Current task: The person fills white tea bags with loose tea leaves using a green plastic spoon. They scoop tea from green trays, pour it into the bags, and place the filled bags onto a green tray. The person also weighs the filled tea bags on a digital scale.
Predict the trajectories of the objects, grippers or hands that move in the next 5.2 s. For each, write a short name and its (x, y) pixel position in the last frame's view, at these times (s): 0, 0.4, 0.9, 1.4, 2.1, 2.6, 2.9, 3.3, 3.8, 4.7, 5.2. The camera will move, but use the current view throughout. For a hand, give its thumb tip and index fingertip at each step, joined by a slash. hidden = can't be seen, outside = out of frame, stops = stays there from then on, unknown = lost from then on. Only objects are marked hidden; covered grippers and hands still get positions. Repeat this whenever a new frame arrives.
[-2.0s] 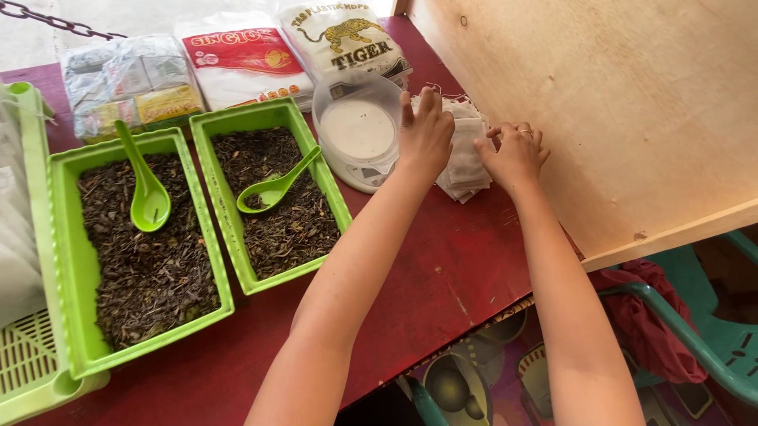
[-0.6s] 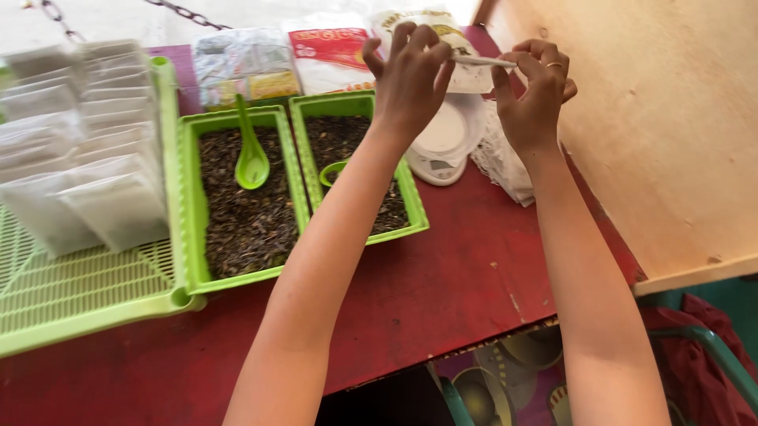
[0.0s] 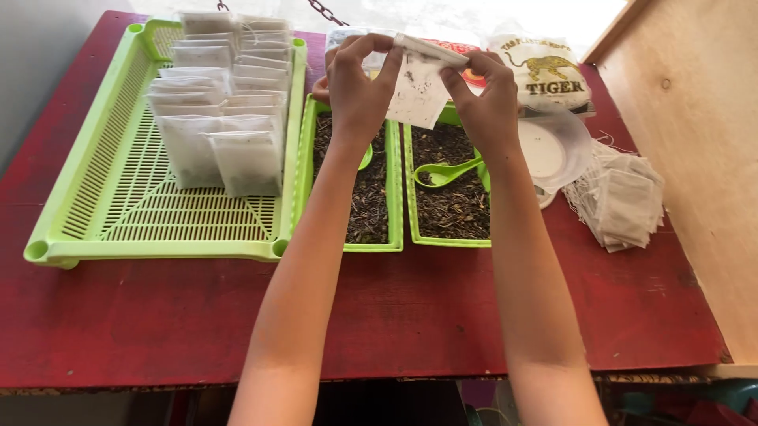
white drawstring tea bag: (420, 85) (403, 105) (402, 126) (404, 136) (415, 142) (396, 135) (406, 141) (408, 134) (402, 125) (405, 129) (406, 129)
left hand: (401, 49)/(401, 52) (388, 80)/(385, 83) (384, 101)/(386, 103) (392, 110)/(394, 113) (415, 121)/(405, 116) (388, 110)/(390, 108) (405, 112)/(407, 108) (409, 112)/(397, 108) (399, 104)/(394, 101) (396, 104)/(399, 100) (403, 101)/(402, 98)
right hand: (444, 68)/(441, 59) (424, 85)/(422, 83) (428, 116)/(439, 101) (413, 116)/(417, 111) (410, 123)/(420, 112) (467, 112)/(446, 110) (415, 121)/(419, 113) (420, 115)/(429, 114) (423, 128)/(418, 103) (430, 111)/(421, 95) (428, 102)/(433, 102)

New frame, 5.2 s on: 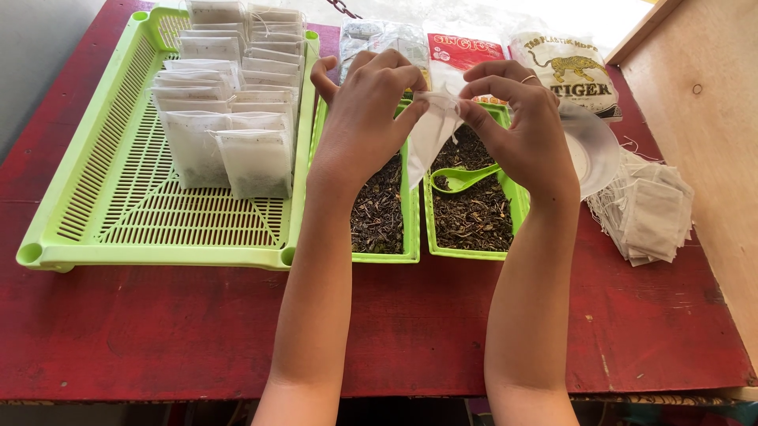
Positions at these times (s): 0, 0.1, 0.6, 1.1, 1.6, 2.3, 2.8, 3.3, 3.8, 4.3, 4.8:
white drawstring tea bag: (430, 133) (431, 129) (433, 132) (432, 122) (429, 121) (442, 127) (427, 105) (432, 111) stops
green plastic spoon: (462, 179) (462, 179) (462, 179) (462, 179) (462, 179) (462, 179) (462, 179) (462, 179) (469, 161) (465, 163) (475, 170)
left hand: (428, 102)/(426, 98) (425, 100)/(424, 95) (421, 95)/(422, 92) (421, 90)/(418, 87) (416, 90)/(418, 87) (464, 154)/(442, 69) (416, 136)/(419, 92) (412, 139)/(421, 98) (414, 134)/(422, 107) (413, 133)/(420, 111) (417, 129)/(423, 114)
right hand: (457, 104)/(460, 104) (449, 121)/(452, 101) (451, 119)/(470, 112) (462, 106)/(473, 105) (463, 110)/(478, 107) (473, 102)/(472, 91) (491, 98)/(485, 69) (499, 166)/(492, 155) (483, 148)/(484, 147) (486, 136)/(484, 141) (506, 137)/(503, 144)

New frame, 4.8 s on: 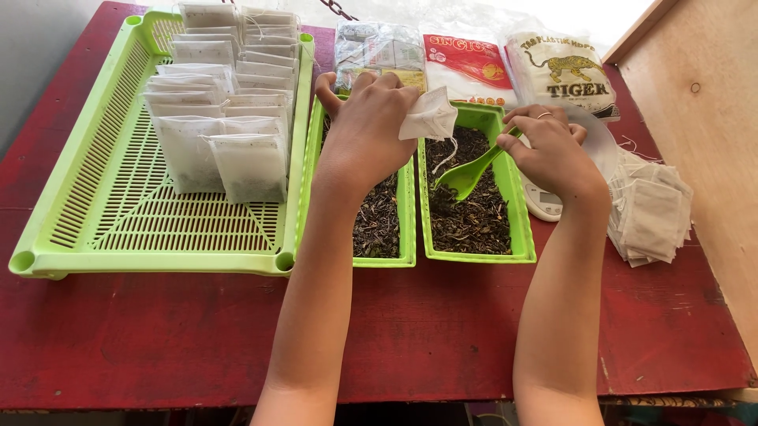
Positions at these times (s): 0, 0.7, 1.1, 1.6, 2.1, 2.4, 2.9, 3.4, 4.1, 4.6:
white drawstring tea bag: (428, 117) (426, 122) (424, 128) (421, 139) (430, 120) (423, 114) (410, 111) (414, 115) (418, 148) (432, 138)
green plastic spoon: (469, 173) (468, 176) (493, 153) (499, 127) (499, 88) (490, 73) (480, 163) (465, 182) (511, 133) (498, 101)
left hand: (411, 132)/(417, 116) (409, 139)/(414, 126) (397, 149)/(411, 116) (391, 161)/(406, 138) (438, 145)/(422, 126) (443, 132)/(410, 117) (417, 131)/(394, 111) (415, 138)/(396, 113) (396, 172)/(396, 162) (431, 161)/(420, 155)
right hand: (501, 139)/(499, 146) (495, 141)/(491, 145) (529, 118)/(530, 128) (568, 95)/(559, 105) (562, 76)/(554, 88) (552, 80)/(538, 82) (499, 138)/(503, 131) (486, 150)/(482, 157) (581, 100)/(573, 111) (566, 81)/(556, 90)

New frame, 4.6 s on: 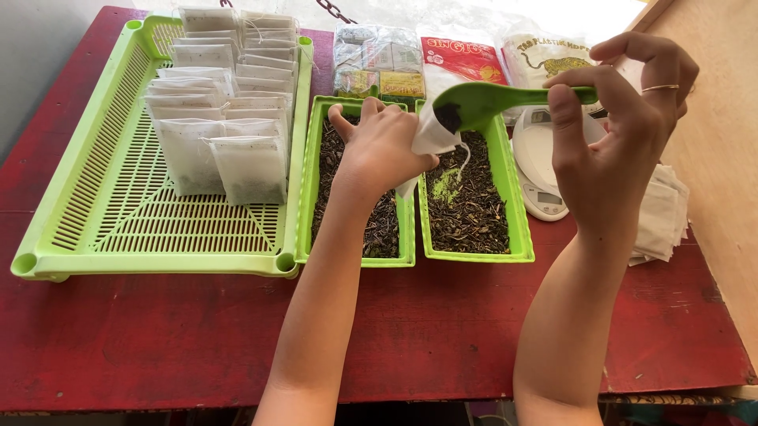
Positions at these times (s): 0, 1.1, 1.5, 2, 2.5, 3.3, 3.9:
white drawstring tea bag: (430, 138) (413, 108) (428, 103) (450, 108) (458, 107) (472, 78) (482, 64)
green plastic spoon: (494, 101) (461, 185) stops
left hand: (430, 161)/(419, 155) (416, 129)/(392, 106) (445, 123)/(412, 106) (443, 125)/(424, 108) (436, 114)/(421, 125) (453, 126)/(431, 113) (434, 125)/(441, 122)
right hand: (560, 81)/(551, 90) (500, 169)/(503, 176) (455, 131)/(460, 111) (487, 95)/(492, 95) (501, 92)/(501, 88) (479, 104)/(478, 102) (472, 114)/(468, 100)

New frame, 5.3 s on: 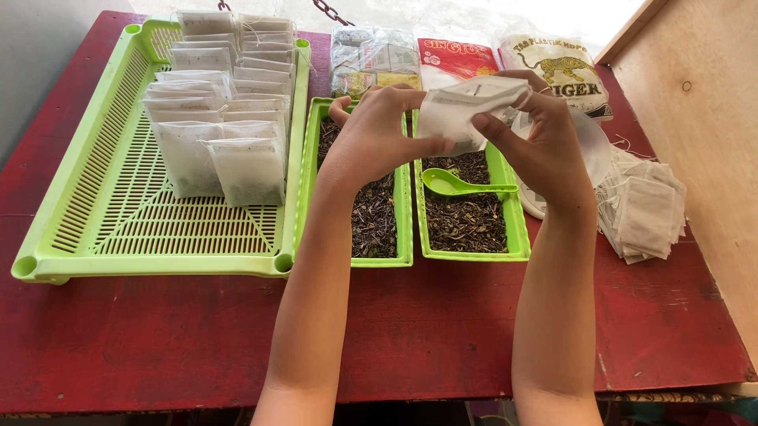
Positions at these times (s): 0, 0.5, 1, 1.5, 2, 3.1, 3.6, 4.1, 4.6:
white drawstring tea bag: (465, 116) (458, 135) (454, 142) (447, 143) (451, 138) (435, 152) (432, 148) (439, 144) (408, 134)
left hand: (456, 143)/(441, 125) (457, 140)/(442, 125) (450, 122)/(448, 117) (449, 113)/(447, 108) (454, 139)/(444, 121) (435, 128)/(426, 125) (436, 119)/(429, 122) (462, 170)/(450, 92) (391, 142)/(390, 150)
right hand: (475, 115)/(473, 104) (472, 118)/(477, 109) (463, 123)/(469, 117) (473, 119)/(475, 114) (453, 119)/(471, 120) (443, 136)/(464, 136) (456, 123)/(468, 124) (459, 122)/(467, 114) (491, 195)/(489, 181)

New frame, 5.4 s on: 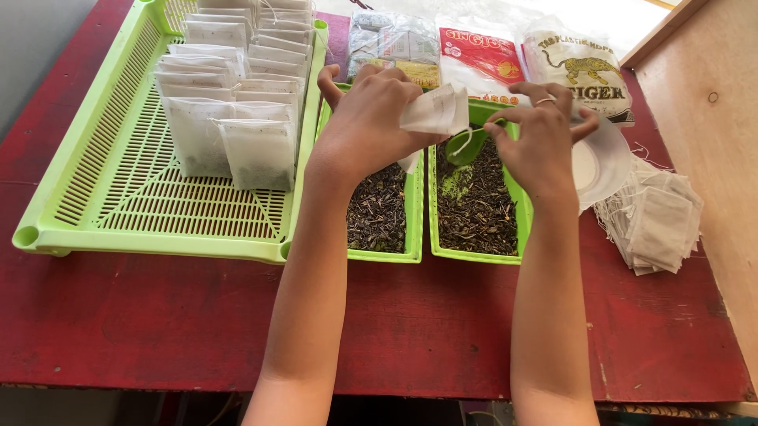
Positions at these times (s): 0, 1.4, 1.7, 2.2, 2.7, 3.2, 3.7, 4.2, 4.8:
white drawstring tea bag: (434, 116) (448, 147) (460, 141) (455, 110) (435, 99) (454, 94) (496, 86) (495, 91) (486, 83)
green plastic spoon: (470, 143) (536, 127) (528, 118) (503, 72) (498, 161) (471, 188) stops
left hand: (448, 140)/(414, 124) (462, 178)/(427, 152) (474, 170)/(439, 157) (478, 120)/(432, 130) (456, 104)/(409, 122) (480, 87)/(433, 121) (457, 141)/(443, 126) (462, 136)/(455, 124) (455, 137)/(440, 136)
right hand: (482, 129)/(487, 125) (623, 84)/(609, 93) (597, 77)/(595, 88) (561, 93)/(555, 80) (521, 134)/(540, 127) (482, 150)/(486, 135) (467, 128)/(482, 134) (465, 133)/(487, 142) (461, 148)/(471, 134)

